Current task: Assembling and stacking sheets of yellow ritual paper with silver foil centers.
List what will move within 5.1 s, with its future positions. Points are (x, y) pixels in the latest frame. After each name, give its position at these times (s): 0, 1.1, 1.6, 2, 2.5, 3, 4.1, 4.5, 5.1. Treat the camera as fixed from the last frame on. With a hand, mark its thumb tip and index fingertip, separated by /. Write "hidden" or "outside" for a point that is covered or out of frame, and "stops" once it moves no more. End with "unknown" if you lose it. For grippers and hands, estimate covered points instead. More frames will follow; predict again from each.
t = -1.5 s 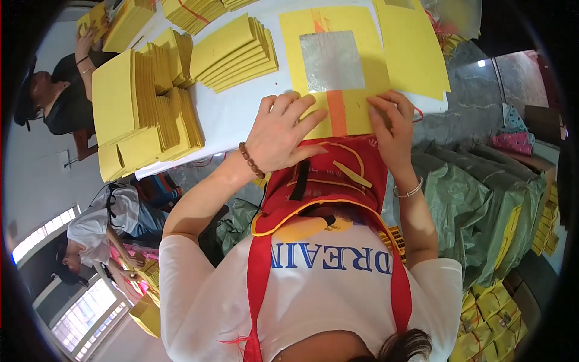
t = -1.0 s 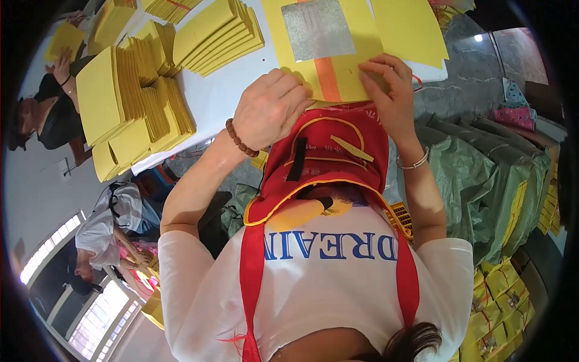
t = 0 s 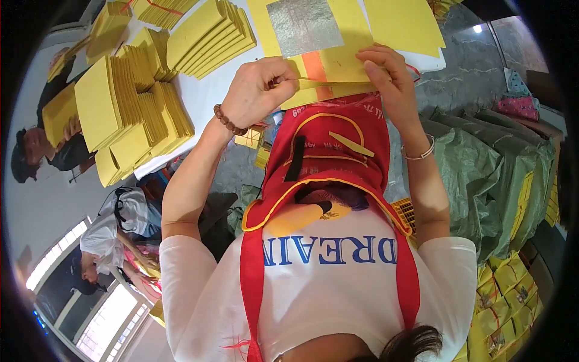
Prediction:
yellow paper sheet with silver foil: (309, 32) (326, 76) (330, 53) (326, 51) (323, 52) (320, 53) (320, 41) (320, 36) (318, 30)
left hand: (289, 86)/(287, 85) (285, 100)/(296, 79) (289, 76)/(288, 67) (287, 77)/(285, 67) (282, 75)/(267, 46) (283, 74)/(284, 57) (350, 89)/(348, 53) (357, 88)/(353, 62) (358, 81)/(358, 59)
right hand: (363, 68)/(361, 57) (366, 92)/(365, 75) (361, 72)/(361, 50) (369, 55)/(377, 33) (362, 56)/(365, 35) (360, 62)/(362, 51) (355, 79)/(356, 62) (357, 85)/(356, 64) (358, 90)/(355, 65)

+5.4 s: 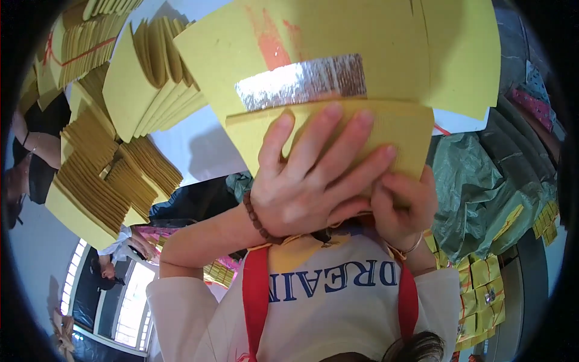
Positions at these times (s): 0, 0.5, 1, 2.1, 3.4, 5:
yellow paper sheet with silver foil: (330, 145) (324, 208) (312, 204) (330, 176) (146, 65) (144, 50)
left hand: (368, 200)/(378, 149) (361, 181)/(384, 130) (358, 160)/(385, 120) (338, 161)/(364, 134) (164, 78)/(158, 56) (125, 81)/(120, 78)
right hand: (372, 183)/(382, 178) (384, 172)/(404, 156) (321, 201)/(342, 153) (415, 194)/(462, 154) (240, 228)/(220, 227) (236, 226)/(213, 156)

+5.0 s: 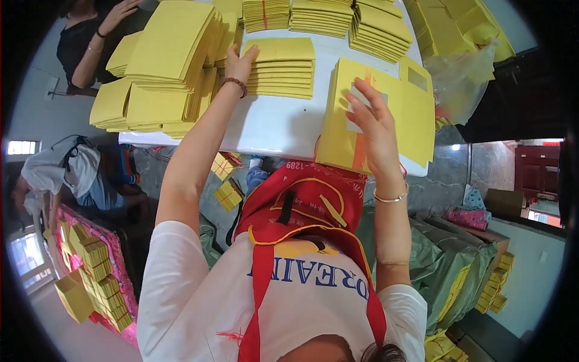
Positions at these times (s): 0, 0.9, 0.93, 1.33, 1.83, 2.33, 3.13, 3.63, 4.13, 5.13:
left hand: (259, 49)/(237, 47) (343, 155)/(350, 133) (346, 162)/(354, 140) (347, 169)/(359, 155) (345, 167)/(358, 151) (353, 154)/(352, 150) (352, 139)/(349, 137) (335, 158)/(356, 113) (338, 123)/(353, 111) (341, 122)/(337, 115)
right hand: (355, 102)/(356, 83) (384, 149)/(394, 131) (383, 150)/(393, 131) (379, 147)/(388, 130) (393, 144)/(390, 131) (400, 149)/(392, 134) (391, 152)/(390, 137) (374, 159)/(386, 139) (386, 158)/(396, 141) (391, 139)/(406, 122)

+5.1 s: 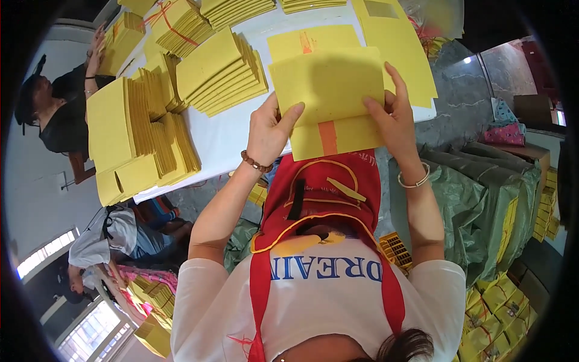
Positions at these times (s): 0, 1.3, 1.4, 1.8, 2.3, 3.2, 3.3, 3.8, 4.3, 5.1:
yellow paper sheet with silver foil: (329, 86) (324, 100) (325, 100) (324, 101) (325, 102) (331, 98) (327, 97) (226, 38) (216, 53) (220, 62)
left hand: (300, 107)/(296, 99) (292, 111)/(264, 83) (292, 109)/(266, 82) (282, 102)/(263, 79) (344, 120)/(346, 85) (349, 135)/(364, 102) (344, 130)/(357, 96) (212, 70)/(218, 41) (207, 70)/(213, 52) (232, 95)/(224, 64)
right hand: (366, 100)/(378, 70) (359, 108)/(361, 90) (358, 108)/(361, 90) (358, 106)/(360, 90) (356, 109)/(358, 91) (360, 143)/(365, 119) (368, 143)/(374, 118) (378, 131)/(392, 105) (376, 130)/(378, 111) (368, 134)/(368, 119)

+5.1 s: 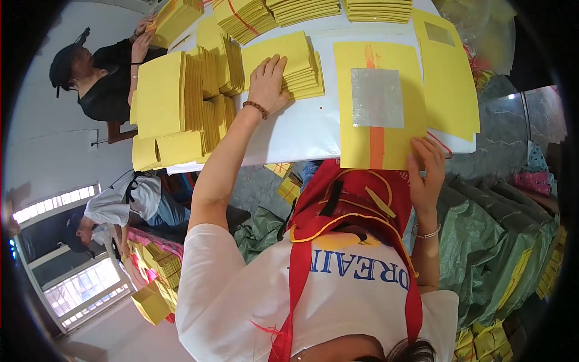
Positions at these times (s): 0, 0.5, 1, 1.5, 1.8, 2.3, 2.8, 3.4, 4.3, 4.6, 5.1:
stack of folded yellow papers: (285, 69) (280, 76) (275, 71) (278, 70) (277, 62) (287, 38) (291, 42) (298, 43) (392, 29) (424, 48) (414, 57)
left hand: (287, 90)/(284, 59) (280, 65)/(276, 55) (256, 73)/(250, 80) (260, 66)/(270, 70) (260, 69)/(260, 66) (275, 71)/(258, 48) (289, 80)/(271, 55) (296, 74)/(278, 51) (288, 1)/outside (370, 26)/(369, 2) (373, 41)/(368, 14)
right hand: (412, 156)/(414, 142) (309, 68)/(295, 58) (314, 81)/(316, 83) (314, 76)/(316, 77) (308, 65)/(311, 63) (329, 40)/outside (327, 54)/(313, 7) (329, 53)/(310, 16) (435, 45)/(409, 37) (457, 73)/(428, 56) (451, 75)/(422, 55)

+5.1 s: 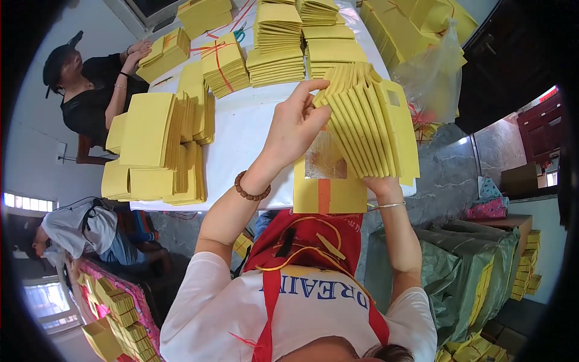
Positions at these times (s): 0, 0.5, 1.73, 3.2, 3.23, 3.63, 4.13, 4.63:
stack of folded yellow papers: (357, 119) (348, 124) (278, 107) (259, 114) stops
left hand: (327, 109)/(326, 87) (323, 112)/(316, 95) (232, 108)/(235, 96) (252, 148)/(249, 140) (269, 158)/(264, 146) (310, 215)/(318, 197) (312, 199)/(310, 195) (307, 186)/(306, 187)
right hand: (389, 131)/(366, 117) (380, 136)/(360, 127) (303, 105)/(292, 99) (380, 170)/(377, 162) (379, 171)/(376, 162) (354, 189)/(355, 181) (365, 183)/(356, 187) (378, 183)/(357, 181)

